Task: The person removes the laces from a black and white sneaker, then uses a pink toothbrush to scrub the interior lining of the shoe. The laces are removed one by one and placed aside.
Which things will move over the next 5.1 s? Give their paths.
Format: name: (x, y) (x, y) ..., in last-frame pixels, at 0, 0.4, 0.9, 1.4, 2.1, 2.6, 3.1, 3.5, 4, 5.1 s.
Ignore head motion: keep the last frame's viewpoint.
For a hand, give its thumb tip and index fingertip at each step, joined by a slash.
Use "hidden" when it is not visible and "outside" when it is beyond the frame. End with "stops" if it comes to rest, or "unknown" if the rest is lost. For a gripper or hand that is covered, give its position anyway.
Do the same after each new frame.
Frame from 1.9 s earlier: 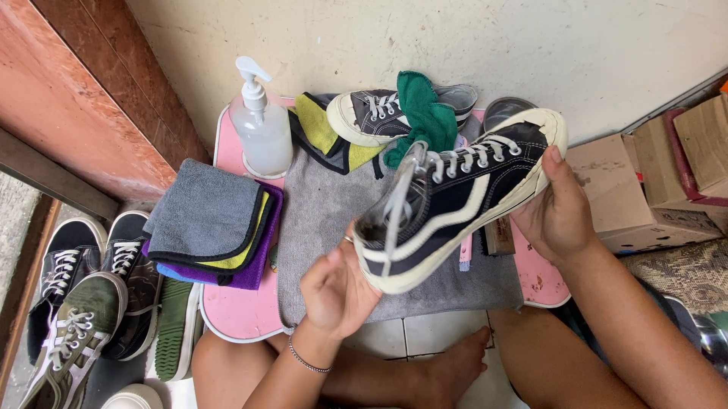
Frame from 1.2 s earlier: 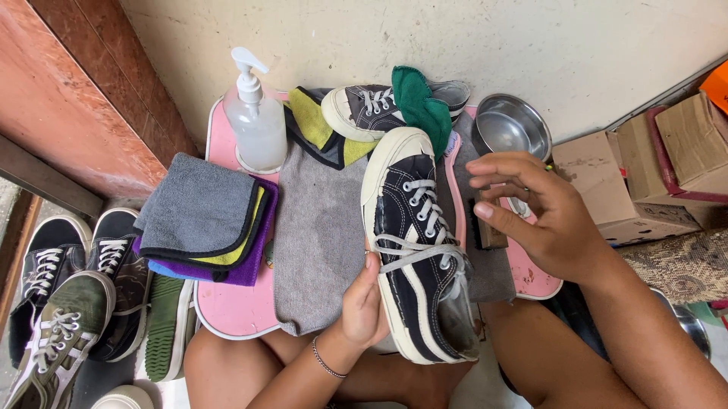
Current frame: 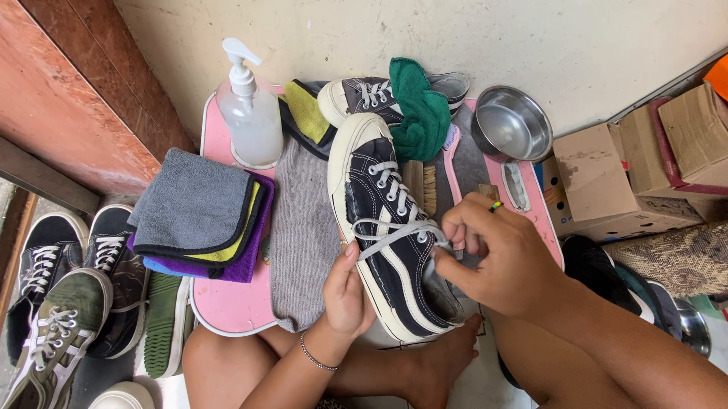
black sneaker with white stripe: (389, 227) (398, 243) (400, 242) (373, 231) (389, 232) (375, 227) (362, 219) (337, 229) (293, 232) (632, 30)
green cloth: (417, 110) (417, 110) (417, 110) (417, 110) (417, 110) (417, 110) (417, 110) (417, 114) (402, 108) (365, 218)
left hand: (354, 246)/(371, 214) (347, 230)/(401, 220) (351, 236)/(403, 217) (368, 245)/(360, 213) (402, 280)/(369, 218) (382, 292)/(373, 234) (377, 294)/(382, 249) (352, 282)/(337, 243) (324, 304)/(305, 220) (375, 125)/(339, 59)
right hand: (440, 250)/(452, 245) (489, 183)/(483, 184) (418, 271)/(437, 248) (418, 255)/(423, 258) (456, 246)/(468, 249) (491, 255)/(499, 248) (461, 305)/(443, 268) (430, 155)/(432, 104) (402, 138)/(413, 105) (554, 142)/(603, 85)

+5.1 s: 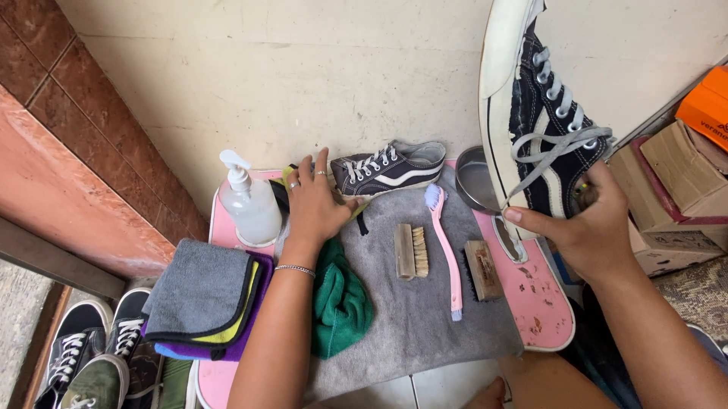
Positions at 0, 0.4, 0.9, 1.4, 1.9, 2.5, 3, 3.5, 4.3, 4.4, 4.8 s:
black sneaker with white stripe: (540, 119) (546, 107) (578, 88) (377, 170) (378, 167) stops
faded black sneaker with white stripe: (387, 169) (388, 166) (333, 96) (359, 92) (434, 118) (335, 213) (321, 222) (334, 222) (387, 246) stops
green cloth: (339, 301) (339, 301) (339, 301) (339, 301) (339, 301) (339, 301) (356, 319) (334, 214) stops
light grey shoelace: (371, 164) (387, 158) (318, 86) (308, 99) (371, 107) (345, 173) (335, 195) (345, 193) (402, 232) stops
left hand: (361, 200)/(323, 149) (365, 197)/(340, 156) (332, 159)/(250, 152) (322, 183)/(249, 151) (337, 184)/(290, 134) (280, 176)/(344, 151) (264, 178)/(345, 152) (282, 183)/(350, 162) (346, 206)/(398, 214) (348, 209)/(396, 211) (350, 216)/(380, 215)
right hand: (511, 209)/(545, 155) (539, 185)/(619, 122) (558, 145)/(621, 102) (391, 192)/(394, 143) (545, 180)/(608, 58) (453, 230)/(429, 226) (352, 320)/(355, 310) (415, 231)/(407, 199) (411, 284)/(420, 236) (410, 280)/(420, 238) (431, 269)/(436, 256)

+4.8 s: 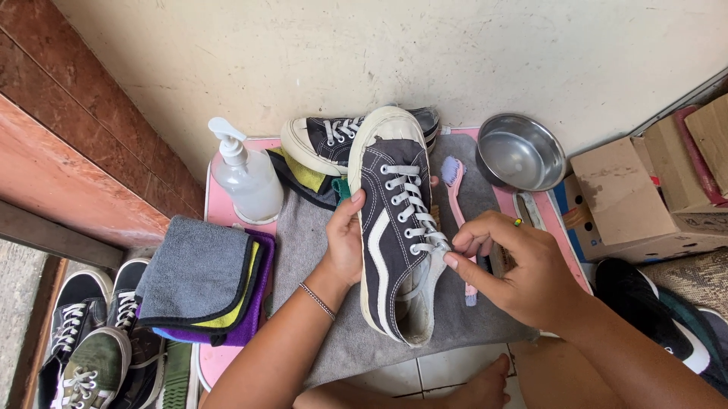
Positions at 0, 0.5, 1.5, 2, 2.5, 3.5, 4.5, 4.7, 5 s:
faded black sneaker with white stripe: (397, 225) (357, 208) (350, 206) (390, 231) (404, 246) (400, 261) stops
green cloth: (341, 189) (341, 189) (403, 144) (402, 114) stops
wooden brush with tan bristles: (436, 218) (420, 239) (433, 179) stops
light grey shoelace: (414, 209) (360, 184) (352, 185) (397, 201) (416, 227) (416, 252) (412, 247) stops
left hand: (358, 194)/(393, 193) (319, 172)/(352, 169) (310, 175)/(337, 169) (366, 189)/(368, 148) (381, 208)/(378, 187) (402, 264)/(398, 267) (375, 297)/(419, 213) (365, 287)/(392, 233) (381, 246)/(396, 214)
right hand: (451, 259)/(458, 246) (422, 262)/(408, 211) (421, 134)/(410, 116) (418, 282)/(424, 208) (437, 276)/(428, 225) (458, 269)/(457, 274) (480, 250)/(469, 239) (470, 248)/(449, 254) (445, 253)/(432, 249)

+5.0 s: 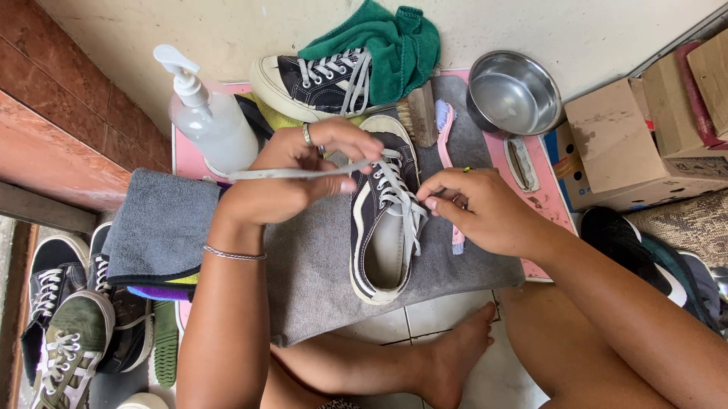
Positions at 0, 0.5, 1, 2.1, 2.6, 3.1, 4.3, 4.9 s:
light grey shoelace: (396, 191) (398, 185) (395, 182) (403, 194) (390, 188) (384, 182) (387, 183) (390, 184)
left hand: (362, 194)/(377, 157) (291, 314)/(387, 211) (335, 278)/(393, 216) (402, 205)/(393, 200) (338, 176)/(331, 158) (340, 170)/(327, 171) (330, 169)/(329, 190) (376, 192)/(377, 189)
right hand: (433, 203)/(420, 200) (435, 267)/(444, 255) (430, 232)/(443, 226) (424, 186)/(416, 186) (497, 140)/(501, 135) (532, 171)/(530, 160) (451, 191)/(438, 188) (411, 193)/(403, 188)

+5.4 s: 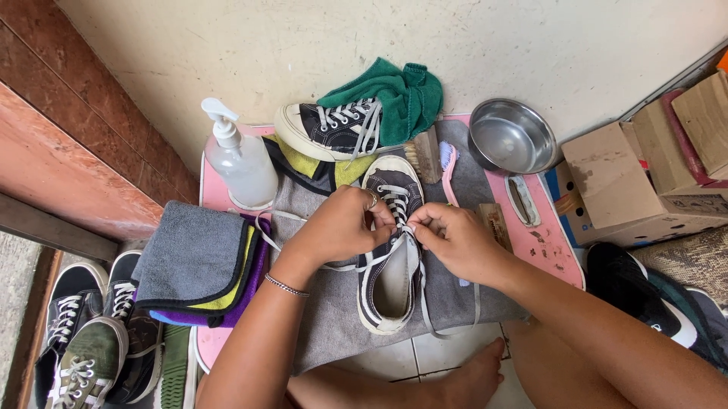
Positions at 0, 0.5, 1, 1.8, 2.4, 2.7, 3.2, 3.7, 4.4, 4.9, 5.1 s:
left hand: (396, 235)/(392, 234) (387, 216)/(386, 219) (373, 210)/(366, 192) (360, 180)/(357, 167) (339, 184)/(333, 169) (316, 166)/(311, 158) (272, 157)/(288, 160) (315, 290)/(364, 236) (394, 216)/(395, 209) (390, 218)/(383, 222) (390, 213)/(386, 216)
right hand: (417, 227)/(411, 229) (422, 217)/(427, 218) (452, 213)/(463, 191) (464, 197)/(481, 179) (511, 174)/(546, 190) (528, 164)/(552, 191) (528, 161)/(554, 186) (537, 296)/(521, 326) (415, 219)/(410, 218) (406, 219)/(404, 220) (408, 221)/(409, 225)

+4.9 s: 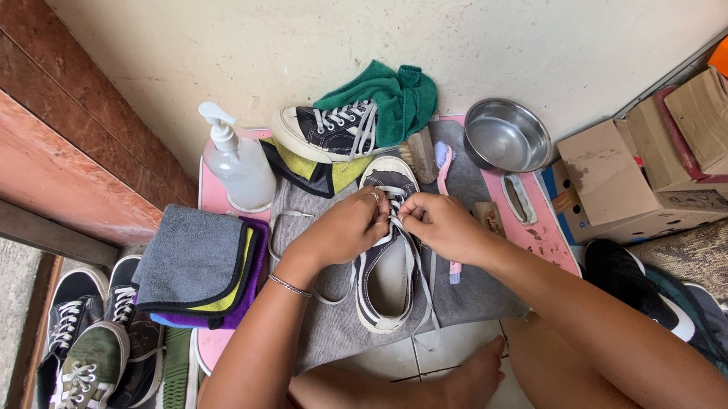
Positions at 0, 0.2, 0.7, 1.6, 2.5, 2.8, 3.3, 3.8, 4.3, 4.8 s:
light grey shoelace: (395, 211) (395, 210) (398, 207) (390, 204) (388, 198) (390, 196) (393, 198) (394, 197) (391, 195) (398, 201)
left hand: (387, 218)/(381, 222) (387, 213)/(383, 216) (388, 210)/(387, 211) (363, 190)/(365, 190) (315, 159)/(295, 171) (298, 166)/(293, 174) (294, 148)/(276, 170) (291, 157)/(287, 176) (321, 272)/(364, 238) (389, 203)/(386, 198)
right hand: (403, 219)/(401, 220) (405, 220)/(406, 224) (408, 208)/(409, 192) (468, 169)/(477, 166) (540, 139)/(568, 154) (512, 183)/(532, 181) (489, 207)/(490, 190) (422, 244)/(432, 249) (467, 273)/(467, 277) (427, 208)/(421, 201)

